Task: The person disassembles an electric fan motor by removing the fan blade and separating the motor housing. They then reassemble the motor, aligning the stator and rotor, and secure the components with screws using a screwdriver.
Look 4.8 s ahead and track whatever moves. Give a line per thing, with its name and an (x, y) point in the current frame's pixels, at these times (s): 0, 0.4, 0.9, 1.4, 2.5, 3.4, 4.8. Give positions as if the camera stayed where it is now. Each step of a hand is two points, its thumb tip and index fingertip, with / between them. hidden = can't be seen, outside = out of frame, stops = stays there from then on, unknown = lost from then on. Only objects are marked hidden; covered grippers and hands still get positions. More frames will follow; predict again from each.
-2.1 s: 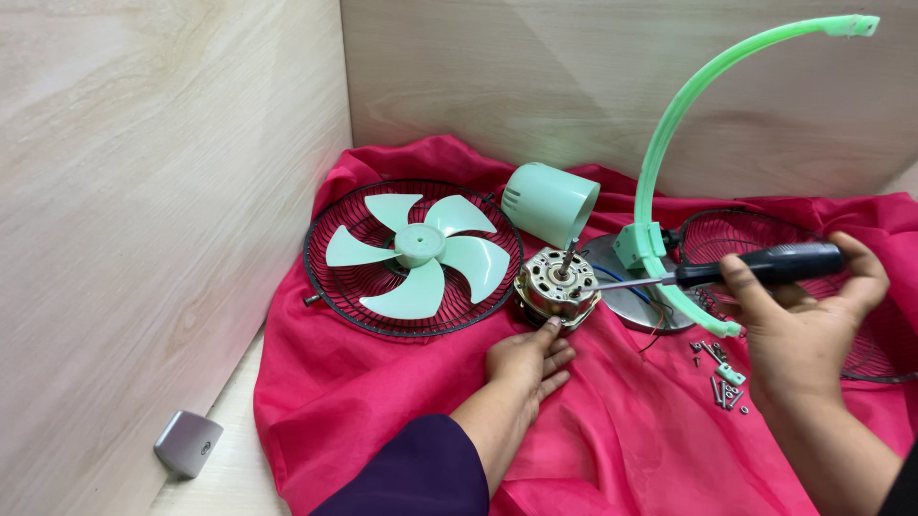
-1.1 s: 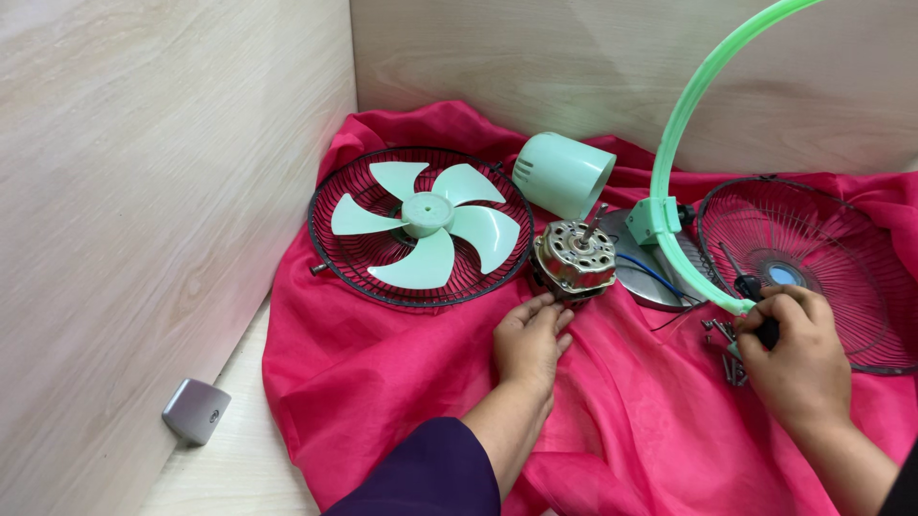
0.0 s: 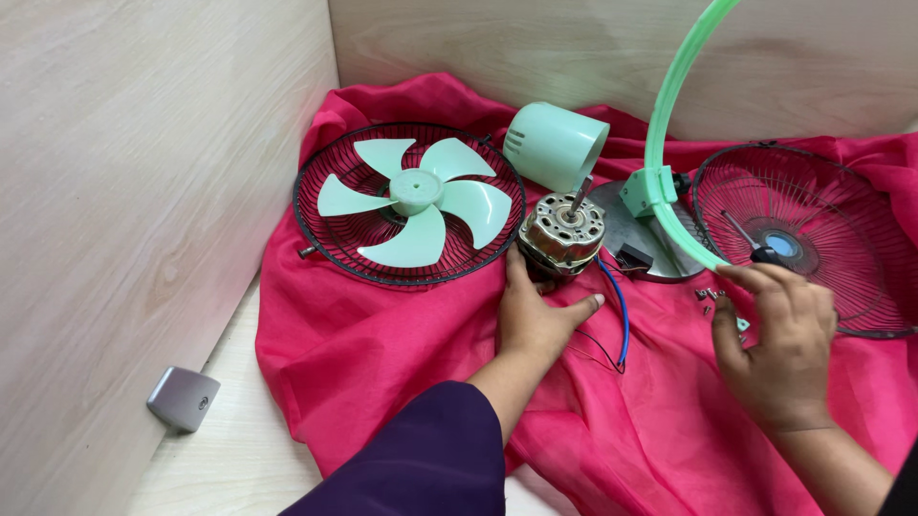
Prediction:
left hand: (599, 298)/(513, 237) (587, 293)/(515, 236) (585, 289)/(521, 253) (570, 272)/(522, 243) (565, 266)/(532, 241) stops
right hand: (722, 304)/(733, 283) (739, 316)/(744, 301) (729, 321)/(739, 307) (730, 320)/(741, 300) (713, 316)/(714, 302) (715, 313)/(712, 299) (589, 227)/(589, 213)

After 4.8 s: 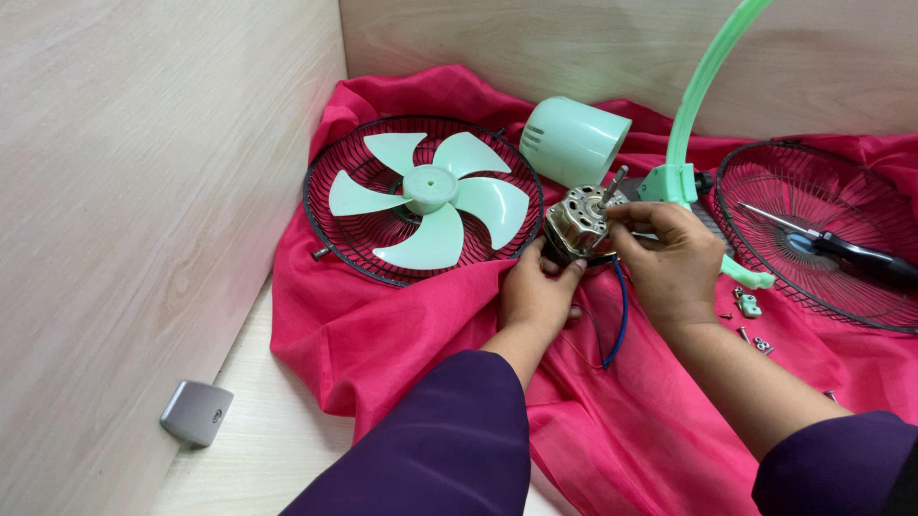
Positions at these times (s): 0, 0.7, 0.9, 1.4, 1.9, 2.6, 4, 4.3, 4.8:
long silver screw: (644, 235) (646, 253) (647, 258) (568, 268) (569, 274) (588, 249) hidden hidden hidden
left hand: (582, 264)/(545, 238) (588, 262)/(544, 237) (586, 262)/(541, 237) (555, 252)/(551, 227) (558, 253)/(547, 223) (559, 254)/(554, 234) (589, 286)/(587, 287) (591, 289)/(585, 288) (569, 281)/(563, 280)
right hand: (612, 224)/(612, 210) (623, 218)/(626, 205) (649, 236)/(654, 213) (593, 287)/(589, 272) (587, 281)/(591, 268) (594, 254)/(593, 239) (653, 231)/(582, 277) (649, 225)/(580, 262) (803, 234)/(808, 213)

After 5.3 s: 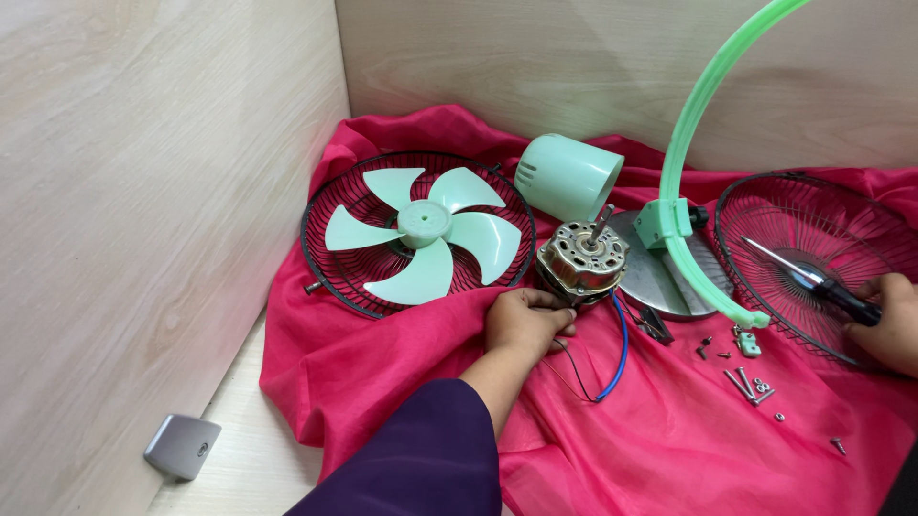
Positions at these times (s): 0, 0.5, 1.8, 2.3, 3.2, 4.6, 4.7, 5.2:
black-handled screwdriver: (829, 288) (863, 236) (720, 192) (718, 210) (686, 209) (636, 207) (639, 207) (659, 203)
left hand: (572, 312)/(566, 309) (571, 312)/(565, 304) (574, 303)/(561, 299) (573, 303)/(551, 298) (572, 315)/(547, 304) (564, 298)/(539, 294) stops
right hand: (836, 319)/(861, 283) (880, 208)/(904, 223) (743, 168)/(815, 86) (753, 184)/(828, 107) (703, 190)/(770, 126) (631, 193)/(681, 117) (626, 184)/(685, 119) (680, 172)/(718, 104)

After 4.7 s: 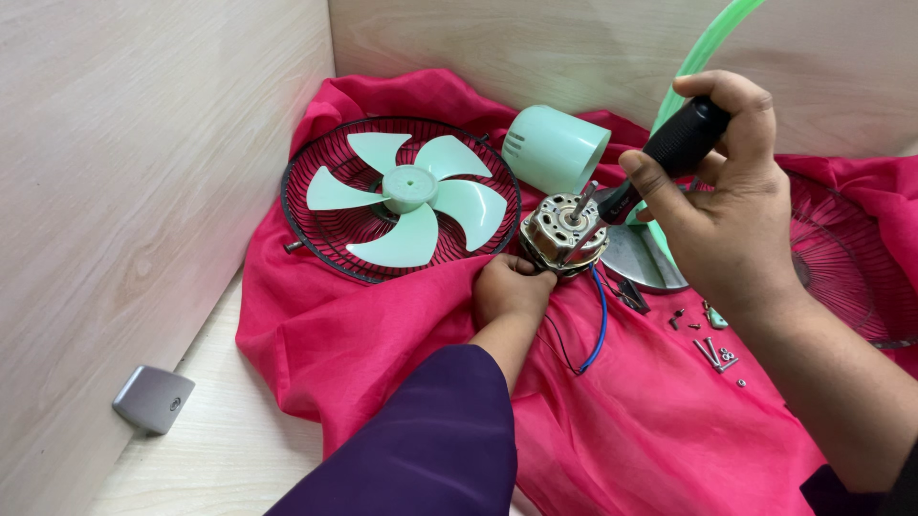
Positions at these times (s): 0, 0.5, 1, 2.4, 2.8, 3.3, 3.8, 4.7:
black-handled screwdriver: (645, 175) (661, 175) (658, 172) (643, 156) (636, 161) (631, 164) (642, 157) (645, 155)
left hand: (552, 278)/(527, 275) (550, 285)/(528, 273) (561, 286)/(528, 271) (547, 279)/(529, 268) (540, 262)/(545, 270) (534, 246)/(551, 269) (561, 287)/(543, 280) (556, 292)/(530, 270)
right hand: (628, 157)/(692, 93) (680, 150)/(723, 81) (670, 144)/(715, 78) (674, 130)/(700, 52) (667, 130)/(693, 53) (658, 128)/(686, 51) (667, 121)/(699, 45) (663, 118)/(698, 43)

